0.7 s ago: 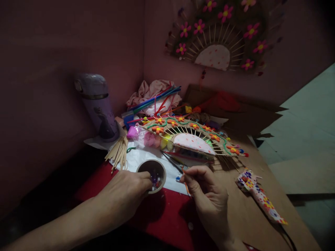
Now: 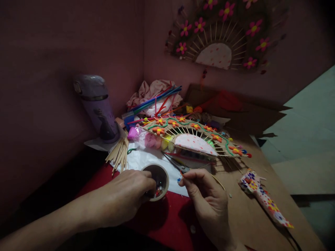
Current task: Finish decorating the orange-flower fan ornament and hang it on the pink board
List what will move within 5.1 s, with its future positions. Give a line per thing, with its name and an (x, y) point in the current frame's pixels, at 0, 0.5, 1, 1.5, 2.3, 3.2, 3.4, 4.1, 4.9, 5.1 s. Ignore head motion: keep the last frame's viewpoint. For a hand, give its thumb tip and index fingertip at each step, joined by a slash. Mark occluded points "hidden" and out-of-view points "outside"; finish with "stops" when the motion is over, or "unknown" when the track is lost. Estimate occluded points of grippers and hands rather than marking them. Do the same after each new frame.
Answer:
small brown cup of beads: (155, 182) (156, 179) (156, 183) (159, 187) (153, 144) (221, 118) (220, 120) (224, 120) stops
thin orange thread: (183, 179) (182, 179) (176, 180) (187, 170) (187, 171) hidden hidden (204, 158) stops
small purple bead: hidden hidden (146, 192) (144, 176) hidden hidden hidden hidden hidden hidden
left hand: (144, 193)/(150, 201) (144, 184)/(157, 196) (146, 190)/(148, 186) (147, 178)/(151, 172) (151, 144)/(152, 139) (230, 106)/(225, 107) (226, 111)/(222, 111) (208, 125)/(203, 125) (207, 154)/(204, 158) (209, 155)/(205, 157)
right hand: (186, 179)/(184, 179) (187, 179)/(184, 179) (181, 181)/(178, 183) (190, 171)/(191, 172) (189, 171)/(188, 172) (179, 186)/(174, 180) (182, 186)/(177, 178) (207, 158)/(209, 156) stops

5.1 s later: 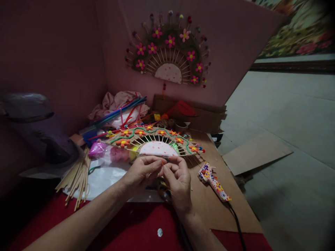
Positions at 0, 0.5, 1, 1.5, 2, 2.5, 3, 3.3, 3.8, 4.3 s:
thin orange thread: (164, 164) (160, 165) (161, 163) (167, 163) (167, 162) (166, 161) (162, 167) (157, 168) (154, 169) (155, 170)
left hand: (165, 161)/(165, 163) (164, 159)/(155, 167) (149, 147)/(158, 161) (153, 154)/(158, 163) unknown
right hand: (164, 165)/(169, 160) (159, 166)/(158, 168) (163, 164)/(162, 168) (168, 163)/(168, 166) (168, 163)/(168, 166) (166, 164)/(166, 167) (160, 169)/(160, 171) (156, 172)/(156, 174) stops

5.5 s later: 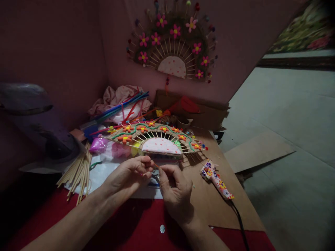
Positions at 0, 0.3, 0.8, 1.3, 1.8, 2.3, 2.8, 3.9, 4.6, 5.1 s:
left hand: (148, 173)/(151, 160) (154, 170)/(154, 163) (154, 161)/(155, 161) (153, 163)/(157, 160) (156, 165)/(157, 162) (158, 167)/(156, 164) (158, 167)/(156, 163) (159, 168)/(157, 163) (160, 169)/(158, 163) (160, 171)/(157, 164)
right hand: (159, 174)/(158, 171) (161, 174)/(159, 170) (163, 176)/(162, 172) (162, 176)/(161, 176) (161, 177)/(161, 180) (161, 177)/(161, 179) (160, 177)/(159, 179) (163, 178)/(163, 181) stops

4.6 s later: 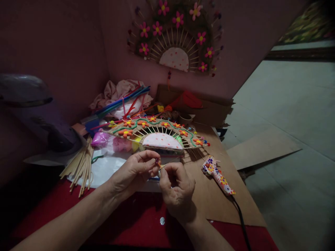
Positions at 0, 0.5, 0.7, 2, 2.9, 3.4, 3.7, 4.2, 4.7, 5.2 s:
thin orange thread: (159, 166) (159, 166) (159, 165) (159, 167) (160, 166) (161, 164) (154, 167) (150, 170) (146, 171) (146, 172)
gold-handled scissors: (159, 172) (159, 172) (159, 172) (159, 172) (159, 172) (159, 172) (159, 172) (161, 178) (178, 192) (175, 174)
left hand: (160, 162)/(158, 157) (160, 164)/(157, 158) (160, 165)/(157, 158) (159, 160)/(158, 157) (158, 156)/(157, 159) (160, 158)/(158, 161) (156, 157)/(154, 160) (153, 153)/(151, 156) stops
right hand: (163, 172)/(163, 175) (162, 172)/(162, 174) (162, 172)/(162, 174) (162, 171)/(161, 171) (163, 168)/(162, 169) (166, 165)/(162, 165) (179, 160)/(176, 163) (176, 182)/(170, 173) (197, 201)/(184, 180) (187, 175)/(179, 161)

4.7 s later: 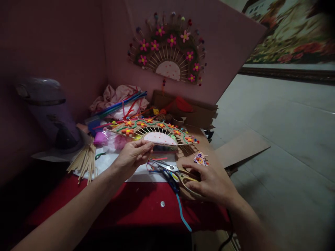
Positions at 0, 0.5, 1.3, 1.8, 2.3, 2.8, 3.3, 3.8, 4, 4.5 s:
thin orange thread: (150, 160) (150, 160) (146, 160) (149, 160) (155, 153) stops
gold-handled scissors: (177, 172) (173, 162) (166, 162) (181, 157) stops
blue thread snips with strap: (171, 181) (171, 181) (171, 181) (165, 170) (163, 155) (159, 151) stops
left hand: (155, 144)/(153, 148) (156, 144)/(153, 149) (154, 144)/(151, 146) (156, 146)/(154, 149) (158, 149)/(157, 151) stops
right hand: (190, 184)/(180, 169) (182, 167)/(174, 156) (175, 164)/(166, 156) (176, 178)/(167, 178) (168, 161)/(164, 153) (161, 156)/(160, 149) (160, 156)/(159, 147) (160, 155)/(158, 147) (160, 155)/(159, 147) (160, 155)/(157, 149)

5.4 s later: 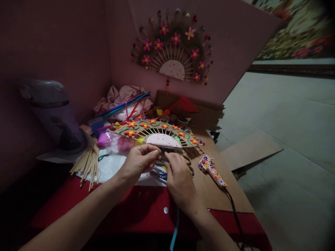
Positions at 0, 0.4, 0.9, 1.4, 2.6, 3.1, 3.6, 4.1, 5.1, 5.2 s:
left hand: (164, 151)/(159, 152) (161, 148)/(159, 150) (155, 140)/(154, 145) (157, 146)/(150, 159) (154, 141)/(149, 156) (177, 176)/(170, 189) unknown
right hand: (166, 162)/(160, 156) (154, 156)/(155, 159) (158, 152)/(157, 157) (157, 156)/(157, 160) (163, 155)/(161, 158) (164, 155)/(162, 157) (164, 156)/(162, 158) (164, 156)/(162, 158) (160, 159)/(159, 162) (161, 158)/(159, 161)

